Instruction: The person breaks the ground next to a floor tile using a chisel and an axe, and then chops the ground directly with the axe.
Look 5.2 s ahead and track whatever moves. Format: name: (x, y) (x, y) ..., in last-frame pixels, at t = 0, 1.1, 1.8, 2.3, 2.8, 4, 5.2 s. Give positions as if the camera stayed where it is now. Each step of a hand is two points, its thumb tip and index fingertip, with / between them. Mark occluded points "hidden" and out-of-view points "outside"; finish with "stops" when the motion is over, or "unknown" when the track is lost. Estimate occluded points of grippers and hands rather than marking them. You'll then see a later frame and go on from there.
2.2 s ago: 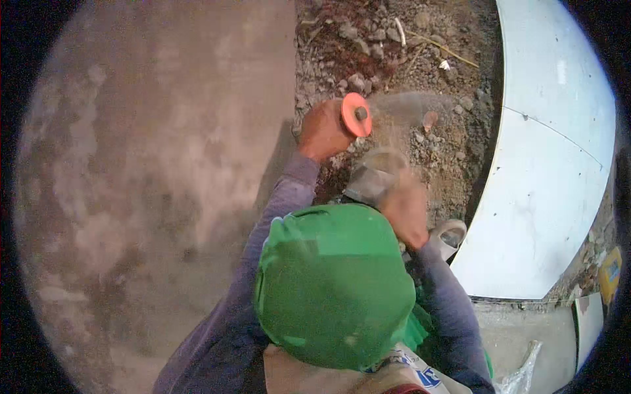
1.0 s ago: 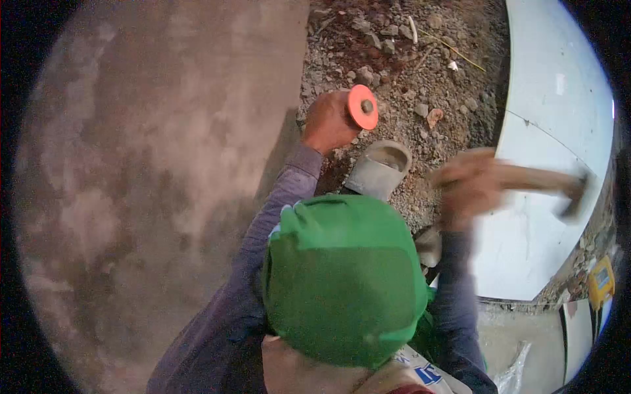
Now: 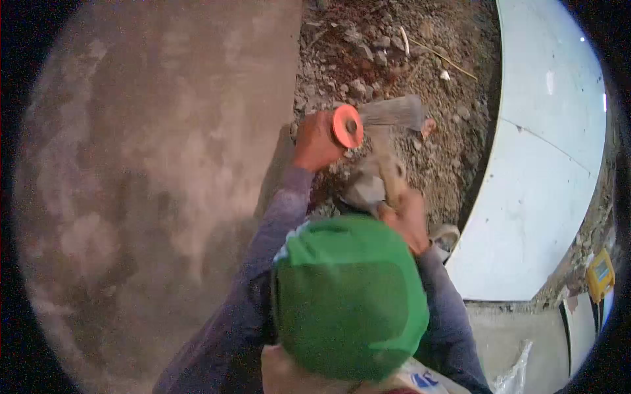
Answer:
chisel with orange hand guard: (340, 130) (313, 141) (356, 128) (481, 185) (435, 146) (366, 144) (372, 77)
axe with wooden handle: (385, 153) (434, 156) (442, 193) (442, 193) (442, 193) (430, 157) (447, 163)
small gray stone: hidden hidden hidden (513, 215) (522, 229) hidden hidden
left hand: (353, 138)/(347, 129) (333, 147)/(317, 141) (395, 143)/(387, 144) (501, 217)/(497, 209) (464, 170)/(457, 166) (341, 136)/(314, 115) (410, 109)/(406, 97)
right hand: (382, 210)/(382, 186) (427, 195)/(435, 185) (481, 229)/(488, 209) (495, 225)/(486, 224) (516, 227)/(529, 225) (445, 202)/(452, 188) (453, 203)/(453, 193)

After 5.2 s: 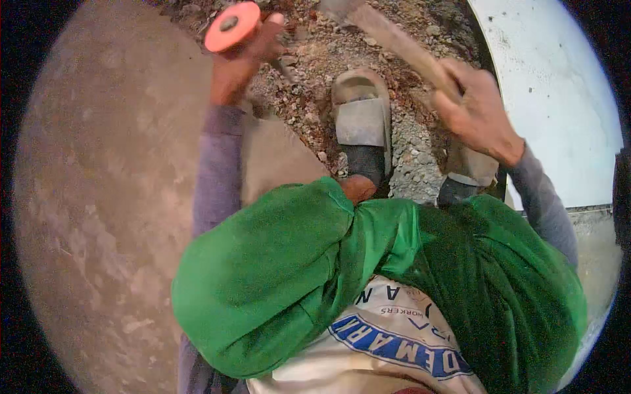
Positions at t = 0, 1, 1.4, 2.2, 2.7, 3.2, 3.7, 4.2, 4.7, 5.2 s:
chisel with orange hand guard: (240, 37) (255, 42) (259, 48) (268, 57) (268, 50) (274, 46) (279, 46) (275, 53) (276, 58) (267, 45)
axe with wooden handle: (399, 42) (339, 44) (330, 54) (376, 17) (355, 22) (407, 14) (379, 25) (327, 62) (327, 63) (356, 46)
left hand: (284, 30)/(274, 23) (278, 45)/(276, 36) (276, 58)/(276, 40) (282, 68)/(282, 47) (277, 56)/(281, 42) (275, 59)/(283, 40) (278, 59)/(289, 45) (280, 60)/(288, 46) (278, 67)/(286, 54) (279, 47)/(281, 34)
right hand: (441, 92)/(438, 75) (352, 83)/(364, 90) (341, 89)/(348, 88) (361, 52)/(364, 61) (353, 59)/(365, 66) (377, 30)/(374, 39) (347, 68)/(352, 61) (330, 76)/(343, 69) (336, 97)/(348, 95) (371, 89)/(376, 82)

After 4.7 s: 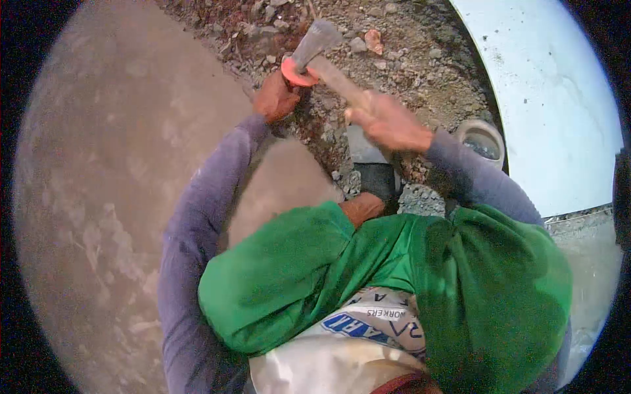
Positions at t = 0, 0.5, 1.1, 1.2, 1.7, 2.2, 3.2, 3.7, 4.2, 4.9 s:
chisel with orange hand guard: (294, 78) (287, 63) (420, 28) (452, 34) hidden hidden (562, 33) hidden hidden hidden
axe with wooden handle: (340, 84) (366, 67) (428, 30) (468, 27) hidden hidden hidden hidden hidden hidden
left hand: (296, 86)/(303, 75) (298, 68)/(299, 56) (412, 35)/(413, 37) (446, 39)/(438, 57) unknown
right hand: (348, 113)/(358, 112) (378, 106)/(383, 100) (429, 82)/(425, 59) (461, 77)/(459, 56) (582, 71)/(574, 62) (583, 61)/(576, 61) (564, 50)/(555, 51) unknown

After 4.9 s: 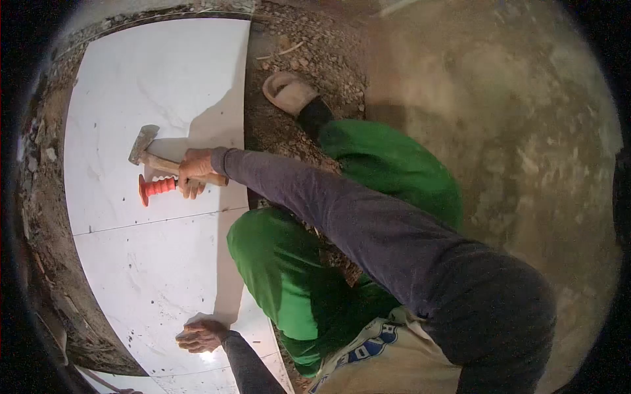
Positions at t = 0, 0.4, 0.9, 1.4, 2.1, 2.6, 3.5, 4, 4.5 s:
chisel with orange hand guard: (170, 184) (208, 193) (219, 187) (285, 180) (294, 173) stops
axe with wooden handle: (169, 166) (212, 174) (226, 172) (294, 169) (322, 139) (324, 120) (358, 93) (344, 80) (302, 89)
left hand: (185, 325)/(176, 337) (184, 327)/(177, 340) (187, 321)/(180, 335) (188, 323)/(179, 336) (189, 325)/(178, 333) (136, 297)/(120, 300) stops
right hand: (181, 190)/(184, 191) (219, 205)/(222, 204) (231, 202)/(230, 205) (301, 188)/(308, 184) (316, 152)/(327, 150) (320, 139)/(325, 145) (334, 106)/(332, 99) (336, 103)/(337, 109) (323, 125)/(329, 120)

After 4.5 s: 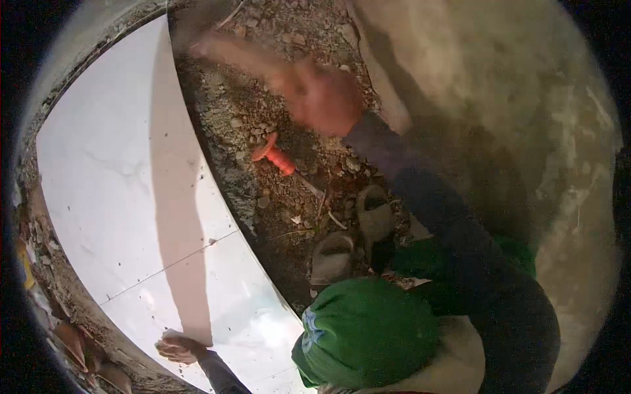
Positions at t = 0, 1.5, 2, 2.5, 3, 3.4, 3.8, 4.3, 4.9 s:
axe with wooden handle: (246, 59) (361, 72) (353, 58) (270, 125) (310, 99) (282, 127) (176, 171) (273, 135) (304, 78)
right hand: (295, 99)/(306, 86) (321, 96)/(318, 104) (332, 87)/(339, 93) (313, 131)/(316, 114) (307, 141)/(316, 128) (304, 142)/(310, 127) (257, 162)/(271, 130) (311, 127)/(319, 121) (300, 119)/(312, 113)

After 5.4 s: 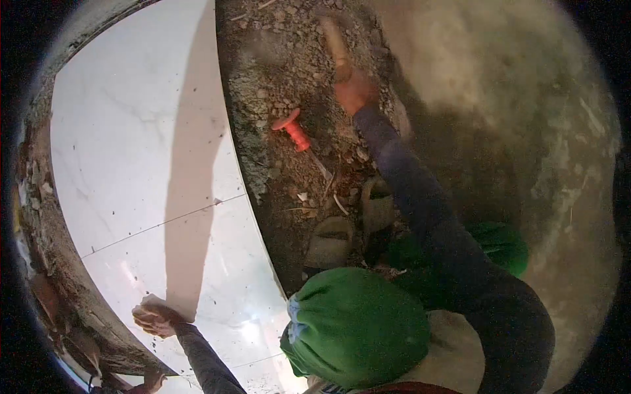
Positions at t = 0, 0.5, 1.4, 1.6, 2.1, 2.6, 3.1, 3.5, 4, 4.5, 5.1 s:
axe with wooden handle: (337, 49) (313, 40) (379, 55) (355, 61) (390, 97) (387, 89) (387, 89) (388, 115) (386, 115) (375, 120) (266, 88)
right hand: (321, 81)/(336, 84) (330, 74)/(348, 74) (364, 79)/(373, 84) (346, 87)/(355, 94) (341, 123)/(349, 113) (346, 112)/(351, 101) (350, 108)/(358, 108) (354, 133)/(361, 132) (350, 135)/(355, 124) (354, 142)/(365, 147) (313, 116)/(324, 110)

